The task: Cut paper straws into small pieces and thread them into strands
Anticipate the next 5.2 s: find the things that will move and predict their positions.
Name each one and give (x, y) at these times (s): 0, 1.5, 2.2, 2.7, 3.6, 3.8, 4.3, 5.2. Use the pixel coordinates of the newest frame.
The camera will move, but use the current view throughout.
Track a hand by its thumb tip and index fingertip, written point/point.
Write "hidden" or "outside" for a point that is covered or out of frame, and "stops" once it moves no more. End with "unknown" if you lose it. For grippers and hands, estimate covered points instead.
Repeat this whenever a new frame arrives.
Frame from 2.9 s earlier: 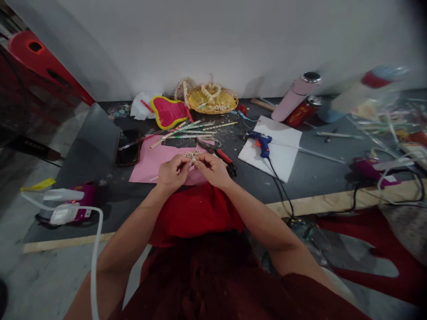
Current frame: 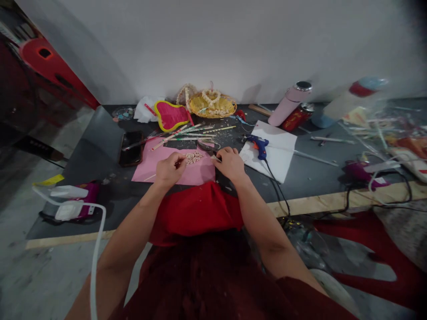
red-handled pruning shears: (215, 154) (198, 155) stops
short paper straw piece: (185, 159) (172, 151) (178, 156) (180, 157) stops
left hand: (185, 161)/(185, 160) (171, 148)/(171, 150) (182, 156)/(181, 158) (182, 157)/(181, 159) (184, 158)/(185, 166) (184, 157)/(185, 165) (183, 158)/(185, 157) (183, 159)/(187, 166)
right hand: (214, 160)/(216, 159) (209, 173)/(198, 160) (204, 170)/(197, 153) stops

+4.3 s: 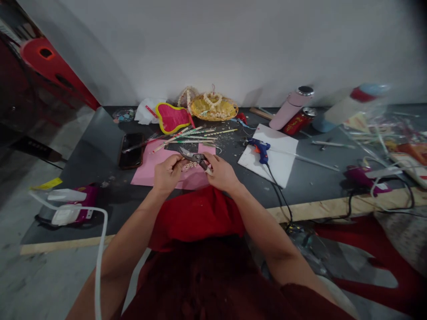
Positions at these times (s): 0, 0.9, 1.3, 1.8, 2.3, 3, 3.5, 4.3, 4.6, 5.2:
red-handled pruning shears: (200, 160) (201, 162) (200, 160) (201, 161) (201, 161) (202, 163) (200, 161) (212, 157) (216, 153) (220, 159)
left hand: (186, 162)/(187, 161) (185, 163)/(189, 170) (185, 161)/(187, 163) (183, 162)/(187, 167) (183, 161)/(187, 165) (185, 164)/(188, 174) (184, 161)/(185, 170) (185, 162)/(186, 164) (189, 165)/(190, 163) (193, 172)/(194, 168)
right hand: (208, 170)/(202, 155) (208, 172)/(200, 154) (207, 170)/(201, 155) (207, 171)/(201, 151) (208, 170)/(202, 156) (209, 172)/(202, 150) (208, 170)/(201, 157) (206, 165)/(210, 149) (211, 162)/(217, 147) (223, 132)/(218, 128)

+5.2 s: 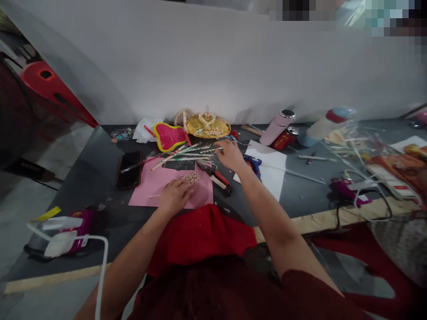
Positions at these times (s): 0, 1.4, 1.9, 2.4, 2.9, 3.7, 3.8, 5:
short paper straw piece: hidden hidden (194, 153) (193, 171) (186, 177) stops
left hand: (191, 190)/(192, 186) (186, 187)/(190, 187) (181, 185)/(185, 183) (189, 195)/(189, 193) (178, 179)/(182, 177) (183, 180)/(184, 179) stops
right hand: (218, 151)/(213, 146) (207, 130)/(209, 131) (194, 155)/(195, 158) (193, 172)/(193, 174) (189, 175)/(189, 178) (186, 179)/(186, 179) stops

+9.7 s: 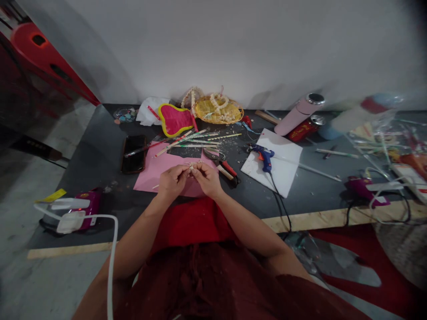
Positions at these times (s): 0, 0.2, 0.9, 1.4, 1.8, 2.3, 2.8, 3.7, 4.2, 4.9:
red-handled pruning shears: (223, 164) (223, 164) (223, 164) (223, 164) (223, 164) (220, 161) (222, 162) (221, 161) (222, 162) (209, 161)
short paper straw piece: (191, 166) (191, 167) (191, 167) (184, 165) (183, 165) (184, 165) (183, 162) hidden hidden (181, 162)
left hand: (189, 171)/(191, 169) (189, 171)/(191, 170) (189, 171)/(192, 169) (185, 168)/(185, 167) (184, 168)/(184, 167) (184, 169)/(185, 167) (183, 165)/(185, 161) (204, 188)/(211, 186) (210, 191)/(216, 191) (179, 164)/(181, 161)
right hand: (192, 170)/(191, 171) (192, 169)/(191, 172) (192, 169)/(191, 171) (202, 166)/(199, 165) (207, 162)/(203, 159) (219, 170)/(221, 166) (214, 163)/(219, 161) (217, 161)/(218, 158) (218, 160)/(220, 158) (211, 174)/(204, 160)

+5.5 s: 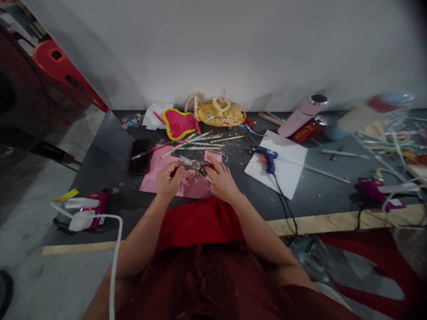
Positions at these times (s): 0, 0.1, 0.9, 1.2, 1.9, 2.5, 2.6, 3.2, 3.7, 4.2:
left hand: (183, 166)/(186, 167) (183, 166)/(186, 167) (185, 169)/(188, 176) (186, 170)/(187, 179) (186, 170)/(190, 172) (186, 170)/(190, 177) (187, 171)/(190, 178) (186, 169)/(188, 168) (187, 169)/(191, 172) (188, 171)/(192, 175)
right hand: (212, 180)/(202, 169) (211, 179)/(202, 169) (211, 176)/(205, 161) (211, 179)/(204, 161) (210, 178)/(205, 161) (210, 179)/(203, 165) (211, 179)/(203, 165) (211, 177)/(206, 160) (211, 178)/(205, 161) (213, 181)/(204, 165)

